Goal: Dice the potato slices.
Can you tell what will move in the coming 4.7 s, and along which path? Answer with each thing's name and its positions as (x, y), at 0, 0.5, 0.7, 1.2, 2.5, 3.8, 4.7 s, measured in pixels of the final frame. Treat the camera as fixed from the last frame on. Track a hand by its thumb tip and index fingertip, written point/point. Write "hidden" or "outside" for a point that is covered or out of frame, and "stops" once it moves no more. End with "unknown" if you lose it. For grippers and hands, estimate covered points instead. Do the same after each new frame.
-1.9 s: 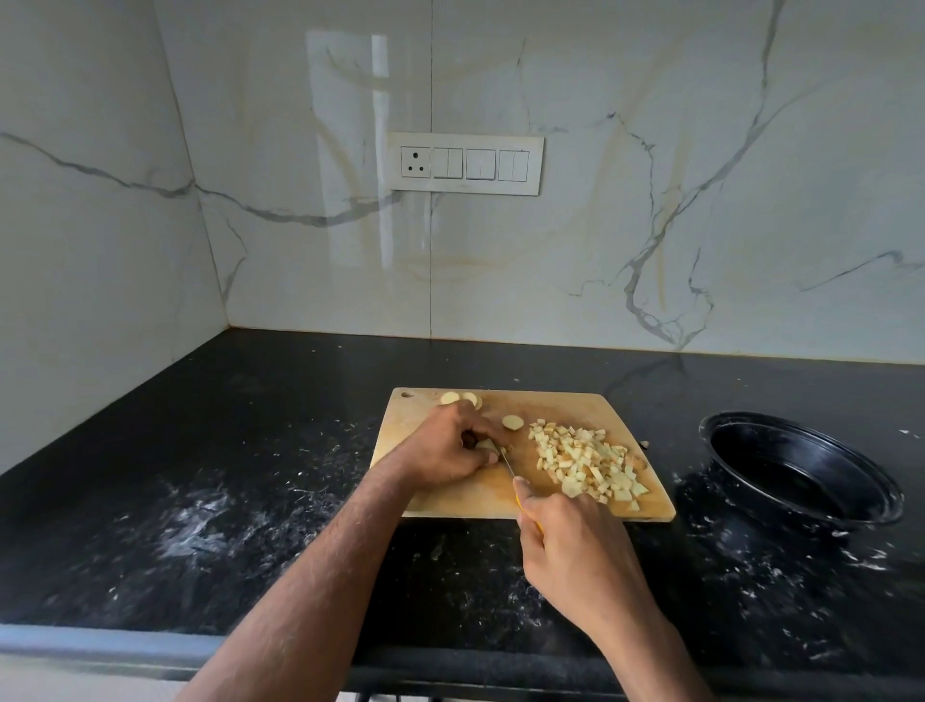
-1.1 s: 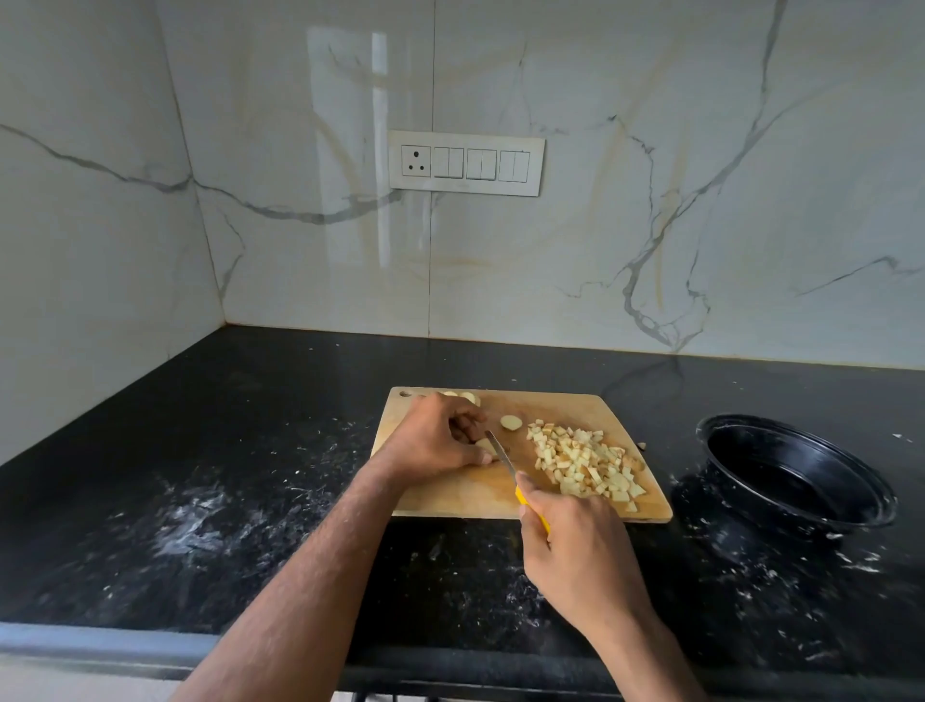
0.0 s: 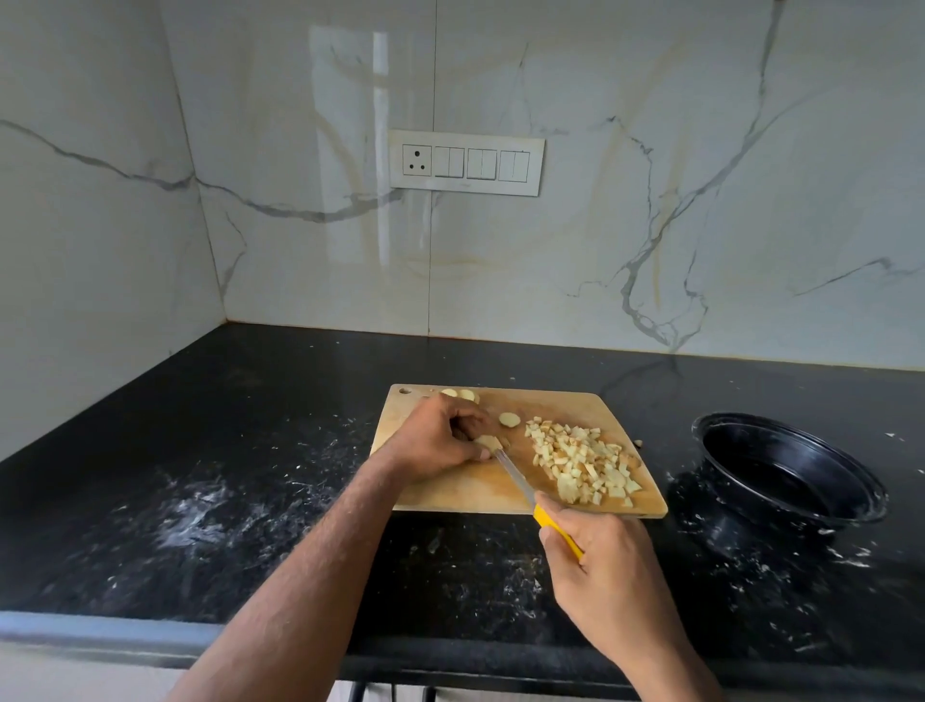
yellow-handled knife: (536, 505) (511, 482) (509, 480) (520, 501) (497, 475) (519, 481) (518, 480)
left hand: (489, 457)/(498, 425) (487, 458)/(481, 424) (488, 457)/(484, 422) (486, 452)/(496, 438) (481, 455)/(481, 433) (473, 438)/(479, 422) (490, 433)/(479, 435)
right hand: (539, 531)/(532, 491) (509, 501)/(500, 465) (511, 493)/(503, 494) (522, 528)/(507, 492) (498, 480)/(496, 476) (516, 506)/(513, 469) (514, 504)/(513, 469)

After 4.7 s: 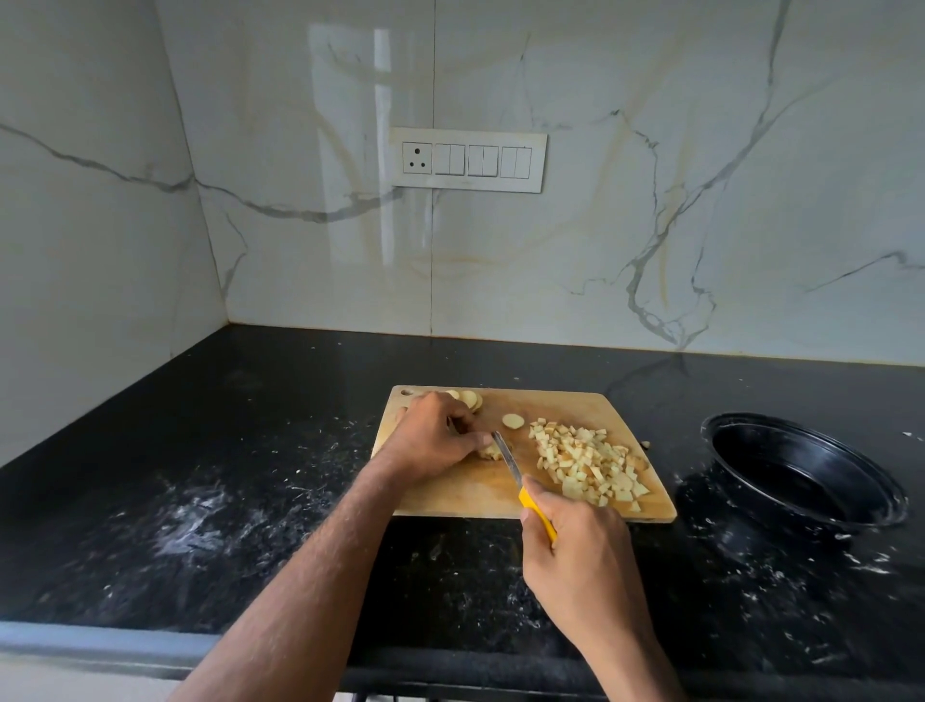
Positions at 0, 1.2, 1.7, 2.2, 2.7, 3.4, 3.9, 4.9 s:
yellow-handled knife: (522, 485) (510, 488) (506, 488) (509, 497) (557, 466) (541, 484) (540, 488) (530, 492)
left hand: (492, 436)/(481, 438) (484, 457)/(476, 447) (484, 454)/(475, 454) (485, 453)/(477, 451) (522, 445)/(510, 421) (509, 452)/(499, 422) (485, 454)/(482, 438) (489, 449)/(481, 431)
right hand: (517, 510)/(516, 473) (505, 512)/(499, 475) (509, 508)/(498, 487) (509, 521)/(500, 488) (556, 488)/(552, 456) (539, 503)/(534, 468) (535, 502)/(533, 467) (527, 519)/(521, 482)

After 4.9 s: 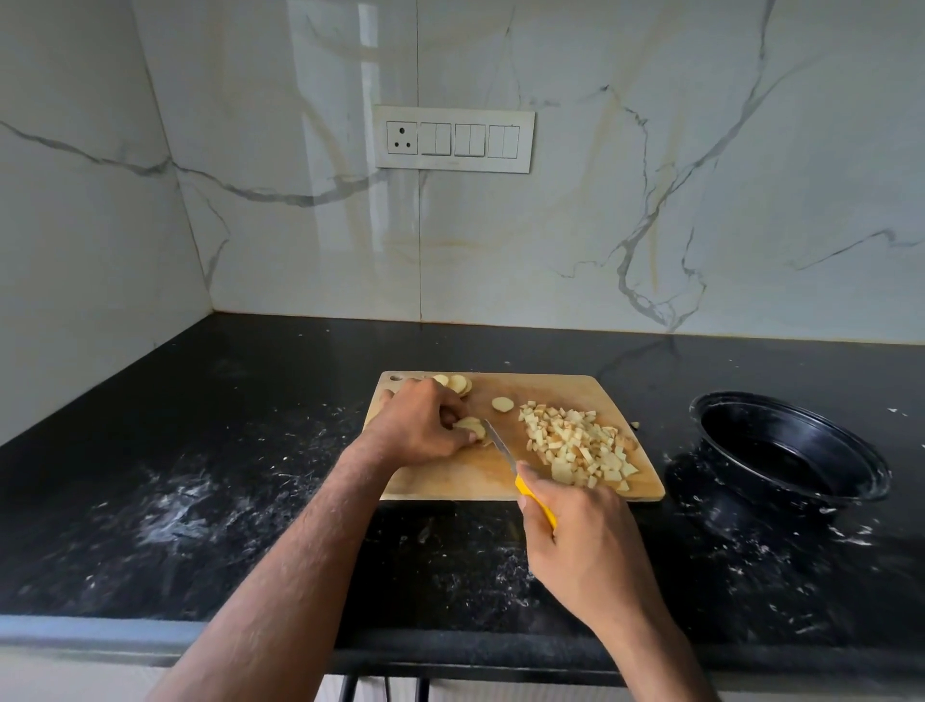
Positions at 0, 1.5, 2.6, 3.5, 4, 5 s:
yellow-handled knife: (519, 473) (504, 466) (499, 455) (488, 448) (494, 452) (485, 449)
left hand: (478, 432)/(470, 415) (482, 443)/(473, 431) (478, 442)/(473, 423) (478, 441)/(472, 431) (470, 443)/(461, 432) (469, 435)/(469, 436)
right hand: (515, 500)/(510, 464) (507, 479)/(500, 434) (492, 476)/(490, 441) (488, 454)/(489, 467) (489, 469)/(485, 435) (482, 467)/(478, 459)

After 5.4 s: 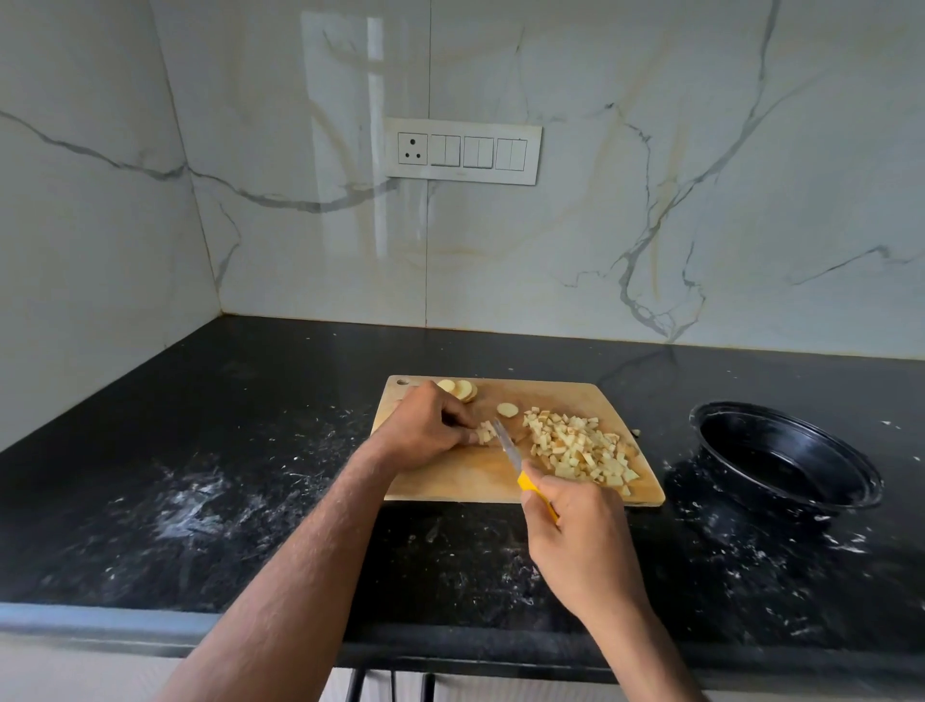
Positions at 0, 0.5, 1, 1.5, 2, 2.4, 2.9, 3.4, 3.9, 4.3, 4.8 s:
yellow-handled knife: (522, 470) (496, 475) (497, 470) (510, 461) (530, 468) (532, 462) (526, 461) (516, 467) (507, 463) (503, 464) (496, 456)
single round potato slice: (507, 410) (507, 410) (507, 410) (507, 410) (507, 410) (507, 410) (505, 413) (475, 442) stops
left hand: (478, 440)/(481, 431) (482, 429)/(493, 428) (467, 425)/(491, 426) (467, 411)/(473, 407) (457, 407)/(471, 404) (462, 410)/(475, 406) (503, 409)/(518, 406) (477, 432)/(486, 435) (480, 450)/(485, 438) (479, 446)/(481, 442) (480, 447)/(478, 446)
right hand: (521, 490)/(519, 456) (493, 486)/(492, 444) (496, 510)/(493, 467) (500, 505)/(501, 465) (520, 487)/(524, 442) (529, 474)/(532, 442) (517, 474)/(522, 435) (514, 475)/(515, 437) (505, 475)/(506, 432) (499, 479)/(499, 435) (497, 468)/(501, 494)

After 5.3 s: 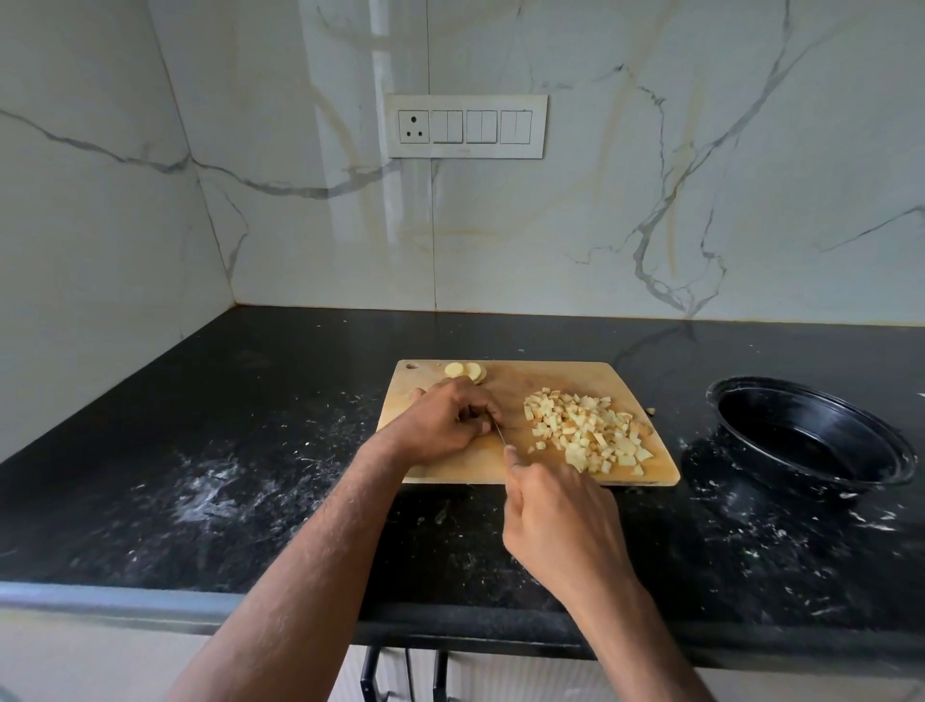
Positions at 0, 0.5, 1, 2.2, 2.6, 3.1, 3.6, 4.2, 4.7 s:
yellow-handled knife: (510, 453) (529, 461) (507, 455) (508, 454) (503, 451) (496, 446) (498, 448) (503, 449) (550, 433)
left hand: (489, 427)/(508, 424) (484, 427)/(498, 399) (481, 428)/(489, 390) (482, 429)/(476, 395) (481, 427)/(479, 396) (471, 425)/(491, 417) stops
right hand: (507, 475)/(500, 439) (525, 484)/(522, 450) (506, 473)/(497, 448) (503, 475)/(499, 443) (506, 465)/(504, 472) (499, 439)/(511, 414) (534, 440)/(531, 476) (500, 466)/(493, 431) (551, 453)/(552, 422)

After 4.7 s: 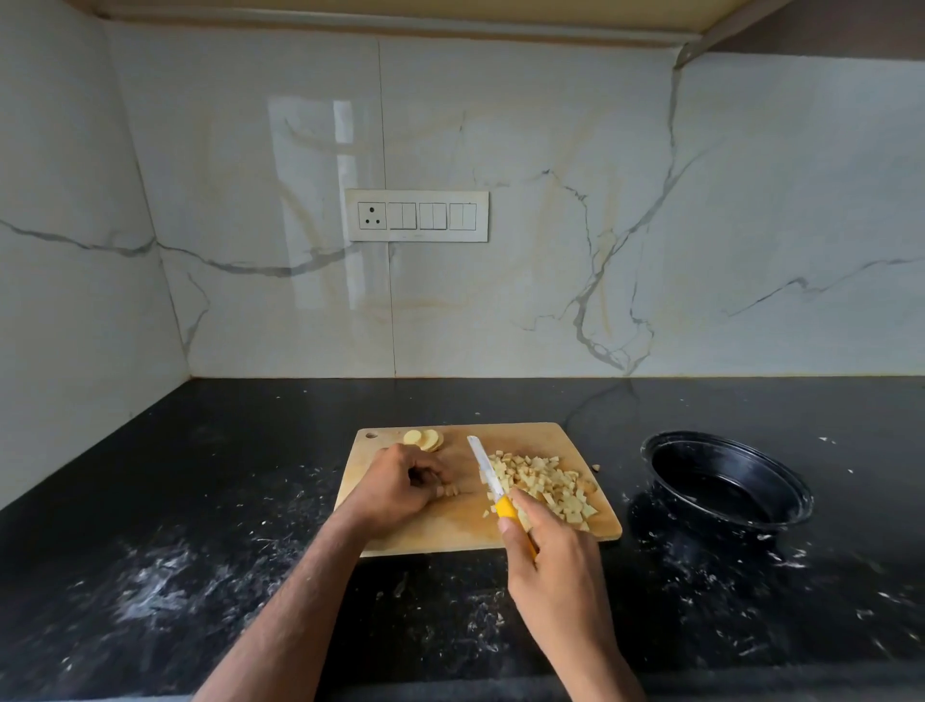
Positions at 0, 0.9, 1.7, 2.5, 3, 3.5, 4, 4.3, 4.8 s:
yellow-handled knife: (500, 496) (470, 512) (459, 513) (498, 509) (496, 519) (491, 521) (488, 520) (485, 515) (482, 514)
left hand: (445, 489)/(452, 480) (438, 496)/(428, 473) (435, 493)/(429, 475) (427, 487)/(452, 463) (444, 483)/(462, 480) (432, 478)/(446, 470) (445, 495)/(446, 481) (455, 500)/(450, 489) (458, 493)/(457, 483)
right hand: (501, 516)/(501, 486) (465, 533)/(460, 500) (459, 517)/(451, 499) (505, 525)/(493, 502) (497, 525)/(489, 499) (489, 544)/(480, 515) (486, 548)/(479, 510) (485, 546)/(475, 509) (483, 543)/(474, 502)

